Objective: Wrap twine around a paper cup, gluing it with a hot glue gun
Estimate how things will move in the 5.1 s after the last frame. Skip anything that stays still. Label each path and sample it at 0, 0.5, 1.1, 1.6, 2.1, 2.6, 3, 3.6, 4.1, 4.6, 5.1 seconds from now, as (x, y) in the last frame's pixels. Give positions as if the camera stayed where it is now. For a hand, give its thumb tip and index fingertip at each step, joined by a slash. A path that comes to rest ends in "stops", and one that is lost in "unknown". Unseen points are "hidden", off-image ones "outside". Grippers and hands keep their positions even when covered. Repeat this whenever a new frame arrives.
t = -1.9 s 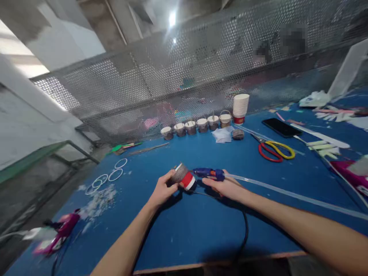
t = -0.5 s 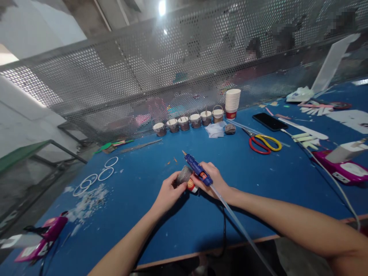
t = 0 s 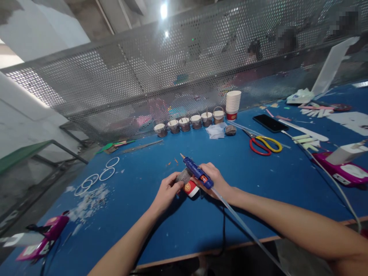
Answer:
red paper cup wrapped in twine: (188, 184) (187, 186) (190, 179) (187, 176) (185, 177) (185, 175) (184, 177) (179, 174) (177, 168) (175, 166) (173, 169)
blue hot glue gun: (198, 173) (199, 172) (205, 161) (202, 166) (198, 175) (211, 156) (203, 167) (207, 159) (215, 150) (214, 153) (208, 161)
left hand: (183, 183)/(186, 183) (181, 178)/(183, 183) (181, 179)/(183, 179) (183, 181)/(182, 181) (189, 183)/(188, 184) (183, 181)/(183, 178) (183, 180)/(183, 180) (174, 175)/(173, 176) (177, 174)/(177, 168) (178, 173)/(178, 164) (199, 178)/(198, 172)
right hand: (192, 178)/(198, 180) (192, 178)/(199, 179) (198, 168)/(201, 169) (195, 175)/(198, 175) (193, 180)/(199, 181) (202, 162)/(204, 164) (197, 177)/(197, 174) (203, 167)/(204, 166) (203, 156)/(207, 156) (204, 161)/(206, 160) (196, 171)/(199, 172)

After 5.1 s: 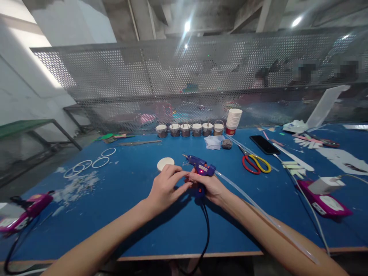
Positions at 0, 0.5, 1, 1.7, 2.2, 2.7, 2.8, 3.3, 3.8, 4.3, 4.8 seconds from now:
red paper cup wrapped in twine: (166, 166) (166, 166) (166, 166) (166, 166) (166, 166) (166, 166) (166, 166) (168, 167) (173, 169) (181, 173) (182, 177)
blue hot glue gun: (201, 167) (202, 169) (201, 168) (209, 162) (206, 164) (202, 165) (202, 165) (200, 166) (202, 167) (201, 172) (198, 176)
left hand: (189, 182)/(189, 176) (190, 179)/(189, 183) (177, 178)/(172, 188) (92, 163)/(92, 170) (149, 189)/(149, 191) (125, 169)/(130, 167) (135, 173)/(139, 164) (170, 174)/(171, 169) (172, 174)/(170, 172) (179, 181)/(176, 184) (182, 183)/(175, 188)
right hand: (188, 174)/(191, 176) (187, 176)/(188, 178) (187, 175)/(190, 178) (197, 163)/(200, 166) (196, 165)/(198, 170) (193, 167)/(196, 174) (193, 168)/(196, 175) (192, 172)/(195, 173) (193, 172)/(194, 172) (191, 178)/(190, 173) (190, 180)/(192, 180)

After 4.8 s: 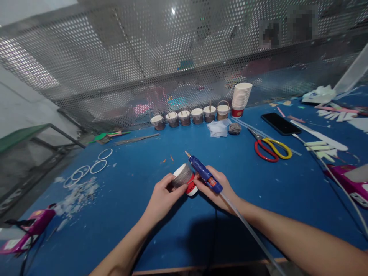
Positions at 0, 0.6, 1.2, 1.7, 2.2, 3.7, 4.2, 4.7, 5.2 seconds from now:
red paper cup wrapped in twine: (186, 179) (188, 184) (186, 181) (186, 181) (185, 178) (172, 165) (175, 168) stops
blue hot glue gun: (205, 174) (205, 175) (203, 174) (203, 173) (202, 173) (204, 183) (201, 189) stops
left hand: (186, 185)/(180, 190) (188, 188)/(180, 194) (186, 187)/(182, 192) (188, 187)/(185, 186) (187, 188)/(183, 188) (175, 175)/(174, 173) (176, 177)/(174, 178) stops
right hand: (196, 181)/(197, 180) (197, 181)/(199, 182) (195, 181)/(197, 181) (195, 181)/(197, 181) (195, 182)/(197, 182) (195, 188)/(204, 193) (194, 194)/(205, 199) stops

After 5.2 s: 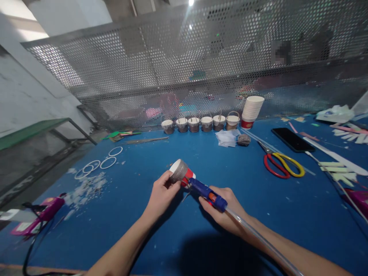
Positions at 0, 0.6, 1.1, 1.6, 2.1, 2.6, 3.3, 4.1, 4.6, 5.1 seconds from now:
red paper cup wrapped in twine: (182, 173) (182, 173) (182, 174) (181, 176) (181, 177) (182, 177) (183, 174) (193, 180) (194, 183) (193, 184)
blue hot glue gun: (208, 195) (208, 194) (209, 194) (211, 192) (212, 191) (213, 190) (210, 194) (211, 183) (212, 182) (211, 186)
left hand: (181, 182)/(180, 183) (180, 182)/(180, 183) (176, 185)/(179, 183) (175, 186)/(178, 182) (173, 186)/(177, 184) (173, 187)/(178, 183) (181, 181)/(180, 181) (197, 184)/(193, 189) (198, 190)/(195, 192) (198, 192)/(191, 198)
right hand: (201, 199)/(211, 207) (202, 198)/(211, 207) (202, 198)/(210, 206) (204, 196)/(214, 205) (203, 196)/(215, 205) (204, 194)/(215, 205) (202, 198)/(211, 205) (203, 189)/(206, 187) (204, 187)/(208, 190) (203, 191)/(207, 193)

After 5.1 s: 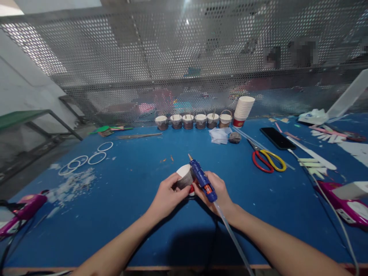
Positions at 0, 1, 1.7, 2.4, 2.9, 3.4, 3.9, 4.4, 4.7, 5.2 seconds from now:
red paper cup wrapped in twine: (186, 179) (186, 183) (188, 185) (188, 185) (190, 187) (189, 176) (188, 178) (187, 182) stops
blue hot glue gun: (203, 180) (204, 177) (207, 176) (206, 176) (212, 168) (208, 171) (206, 176) (203, 179) stops
left hand: (191, 186)/(184, 192) (188, 184)/(184, 188) (189, 188)/(185, 190) (190, 188)/(185, 189) (184, 181)/(184, 188) (180, 178)/(182, 170) (188, 183)/(186, 180) (189, 184)/(188, 184) (188, 187)/(188, 184) (189, 187)/(185, 188)
right hand: (196, 185)/(200, 187) (196, 183)/(200, 185) (198, 181)/(202, 183) (198, 182)/(201, 182) (201, 172)/(202, 173) (195, 181)/(198, 173) (196, 180)/(198, 179) (196, 183)/(200, 187) stops

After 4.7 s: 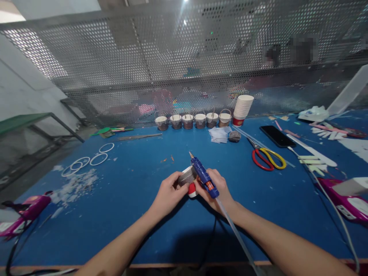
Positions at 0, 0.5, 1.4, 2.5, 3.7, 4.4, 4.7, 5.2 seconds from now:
red paper cup wrapped in twine: (189, 181) (188, 181) (184, 173) (174, 166) stops
blue hot glue gun: (205, 177) (204, 178) (204, 174) (201, 185) stops
left hand: (189, 186)/(189, 183) (189, 186)/(186, 187) (183, 177)/(179, 180) (174, 173)/(173, 175) (175, 174)/(175, 176) stops
right hand: (197, 181)/(200, 185) (197, 183)/(200, 186) (196, 179)/(200, 182) (193, 188)/(200, 195) (194, 188)/(201, 196) stops

